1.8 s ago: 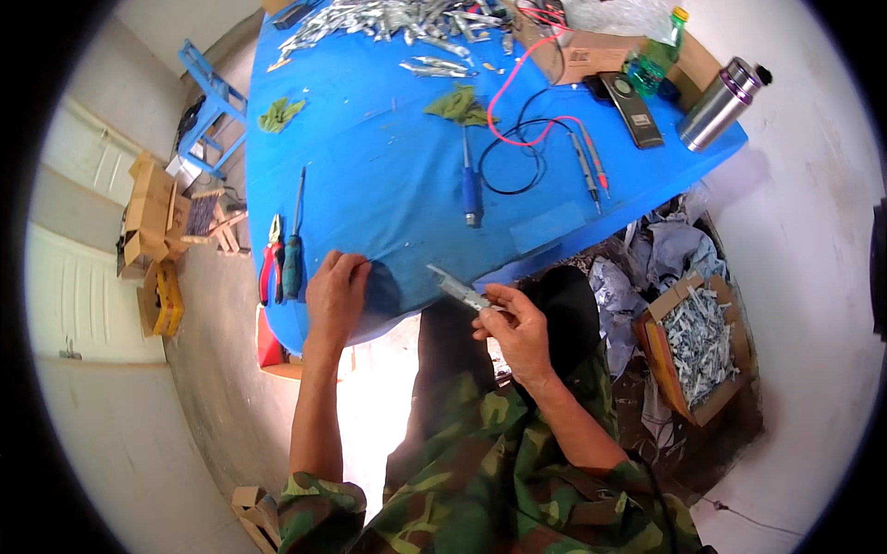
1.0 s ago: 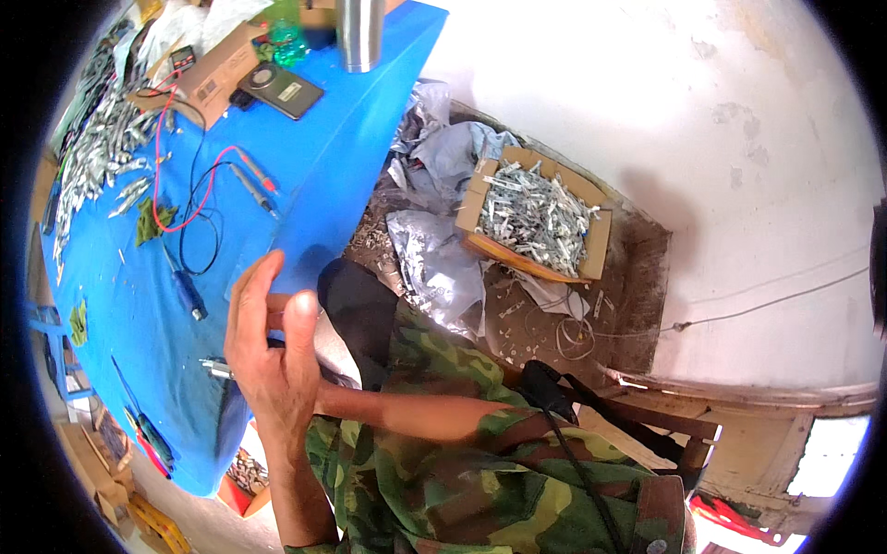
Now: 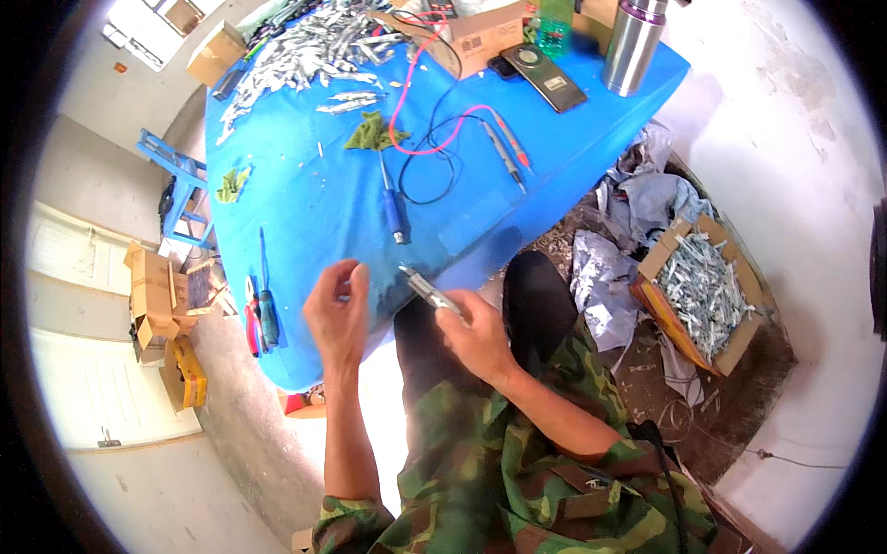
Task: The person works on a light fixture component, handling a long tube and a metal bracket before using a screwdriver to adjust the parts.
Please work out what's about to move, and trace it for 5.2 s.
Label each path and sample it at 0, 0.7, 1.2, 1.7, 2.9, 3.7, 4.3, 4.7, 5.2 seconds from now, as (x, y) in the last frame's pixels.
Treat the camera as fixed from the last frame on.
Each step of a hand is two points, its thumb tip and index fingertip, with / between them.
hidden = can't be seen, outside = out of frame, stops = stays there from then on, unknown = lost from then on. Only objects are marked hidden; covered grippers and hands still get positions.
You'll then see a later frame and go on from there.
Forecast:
silver metal hinge-like bracket: (432, 295) (441, 287) (430, 286) (414, 298) (399, 306) stops
green-handled screwdriver: (266, 296) (266, 296) (266, 296) (268, 293) (344, 400) (338, 395) stops
blue-handled screwdriver: (391, 204) (360, 213) (297, 257) stops
left hand: (363, 269)/(355, 265) (365, 236)/(358, 236) (295, 266)/(284, 266) (280, 315)/(266, 317) (345, 427)/(328, 409) (336, 419)/(325, 401) (326, 418)/(317, 399) (328, 413)/(324, 397) (331, 413)/(325, 397)
right hand: (440, 311)/(439, 304) (448, 309)/(445, 298) (442, 307)/(442, 298) (422, 317)/(426, 306) (412, 321)/(423, 323) (410, 325)/(427, 322) (414, 325)/(428, 319) stops

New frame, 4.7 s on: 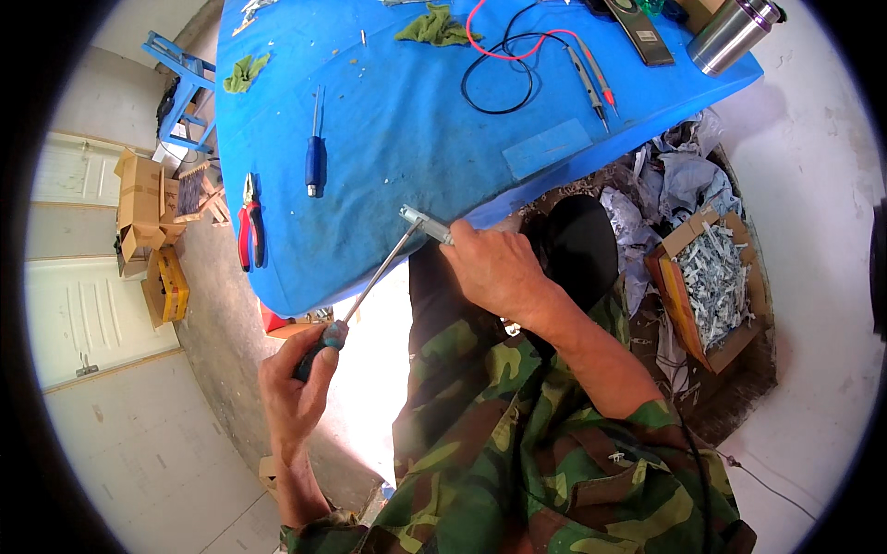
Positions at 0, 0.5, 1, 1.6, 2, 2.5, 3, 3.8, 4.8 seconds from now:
green-handled screwdriver: (344, 324) (341, 332) (353, 327) (349, 337) (354, 336) (357, 327) (374, 353) (384, 377) (364, 355)
left hand: (330, 351)/(326, 329) (333, 350)/(327, 329) (337, 353)/(329, 329) (335, 354)/(327, 332) (335, 356)/(329, 335) (338, 356)/(326, 329) (336, 351)/(324, 324) (335, 353)/(328, 324) (337, 368)/(331, 333)
right hand: (448, 253)/(464, 244) (449, 249)/(467, 243) (448, 250)/(467, 245) (450, 245)/(468, 242) (449, 247)/(467, 243) (448, 249)/(466, 245) (458, 245)/(464, 246) (427, 241)/(443, 262) (423, 250)/(445, 248)

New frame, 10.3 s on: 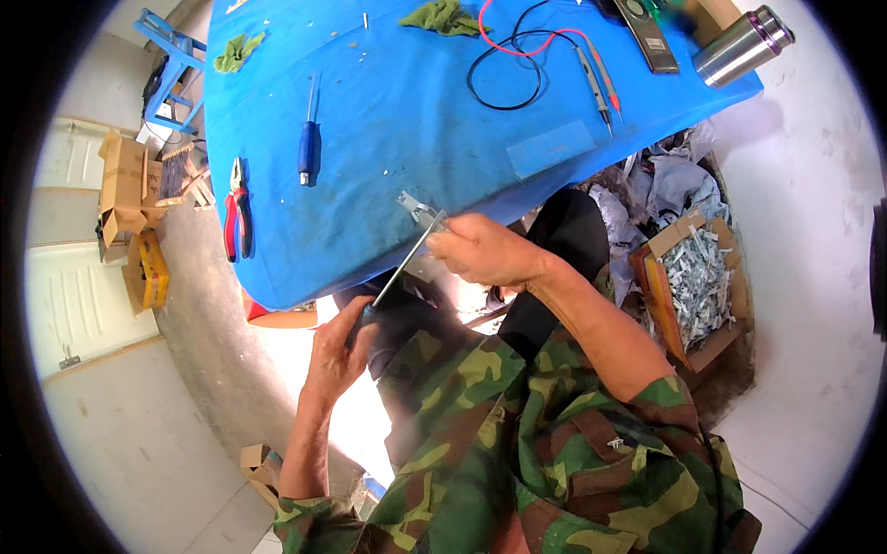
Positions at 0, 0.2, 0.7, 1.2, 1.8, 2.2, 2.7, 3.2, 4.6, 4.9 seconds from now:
silver metal hinge-like bracket: (424, 216) (430, 219) (452, 236) (463, 243) (478, 230) (473, 228) (468, 228) stops
green-handled screwdriver: (374, 305) (364, 315) (372, 329) (384, 335) (397, 354) (392, 345) (391, 342) (394, 342) (402, 348) (380, 337)
left hand: (370, 329)/(367, 301) (362, 335)/(355, 312) (375, 351)/(367, 329) (385, 359)/(379, 335) (402, 374)/(387, 351) (396, 367)/(385, 345) (394, 367)/(385, 344) (396, 367)/(386, 348) (406, 372)/(391, 351) (382, 369)/(362, 340)
right hand: (428, 243)/(445, 264) (431, 243)/(444, 262) (455, 243)/(436, 255) (474, 242)/(454, 231) (489, 234)/(496, 220) (480, 234)/(486, 218) (477, 232)/(475, 219) (471, 235)/(470, 223) stops

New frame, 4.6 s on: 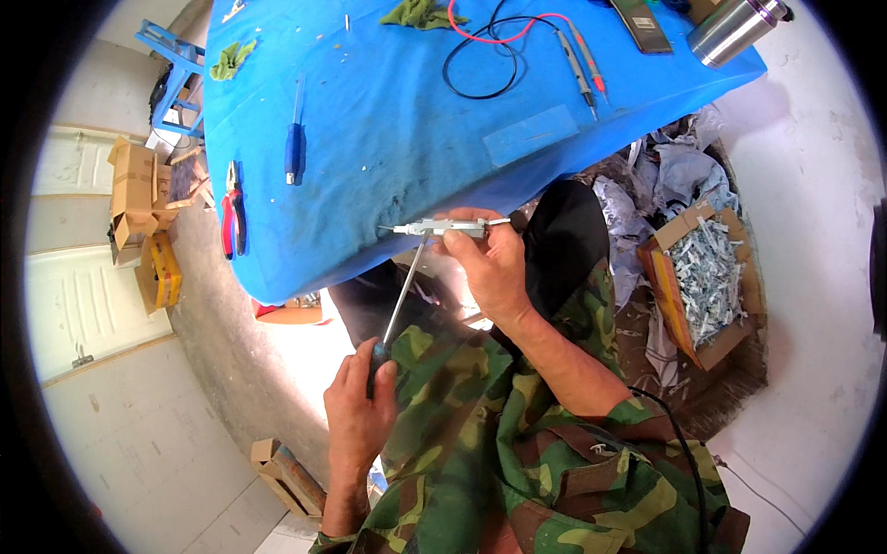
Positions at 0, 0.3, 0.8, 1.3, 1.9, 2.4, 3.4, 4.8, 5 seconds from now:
silver metal hinge-like bracket: (446, 227) (445, 225) (446, 219) (449, 213) (444, 201) (447, 206) (448, 203) (441, 195) (442, 191)
green-handled screwdriver: (384, 341) (360, 329) (307, 275) (304, 265) (320, 294) (365, 321) (375, 303) (342, 290) (333, 265)
left hand: (387, 365)/(373, 343) (363, 361)/(343, 332) (294, 300)/(284, 273) (285, 283)/(284, 269) (313, 318)/(300, 295) (362, 344)/(343, 322) (363, 341)/(352, 310) (324, 333)/(316, 300) (306, 303)/(302, 275)
right hand: (451, 230)/(452, 217) (449, 231)/(449, 215) (448, 231)/(444, 209) (452, 229)/(439, 203) (458, 207)/(449, 187) (465, 206)/(462, 191) (462, 202)/(463, 197) (459, 201)/(458, 185) (458, 196)/(458, 181)

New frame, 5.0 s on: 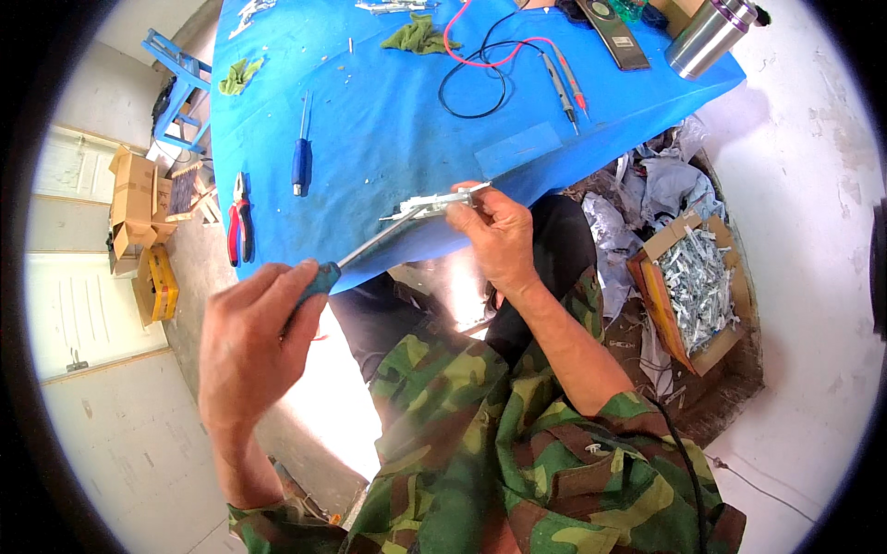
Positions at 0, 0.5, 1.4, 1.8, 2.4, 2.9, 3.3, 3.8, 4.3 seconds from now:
silver metal hinge-like bracket: (437, 204) (435, 208) (455, 200) (482, 206) (473, 227) (466, 216) (472, 221) (488, 223) (506, 222)
green-handled screwdriver: (340, 265) (318, 201) (357, 286) (377, 322) (373, 326) (390, 303) (389, 311) (384, 352) (401, 352)
left hand: (313, 299)/(310, 272) (284, 202)/(284, 196) (343, 322)/(328, 291) (369, 357)/(353, 329) (364, 357)/(349, 332) (381, 336)/(369, 308) (382, 343)/(366, 319) (375, 380)/(356, 355) (391, 384)/(374, 359)
right hand: (451, 208)/(451, 195) (450, 212)/(454, 199) (472, 203)/(475, 181) (504, 205)/(502, 187) (480, 231)/(480, 206) (473, 219)/(481, 207) (483, 221)/(483, 204) (497, 227)/(499, 193) (516, 223)/(520, 201)

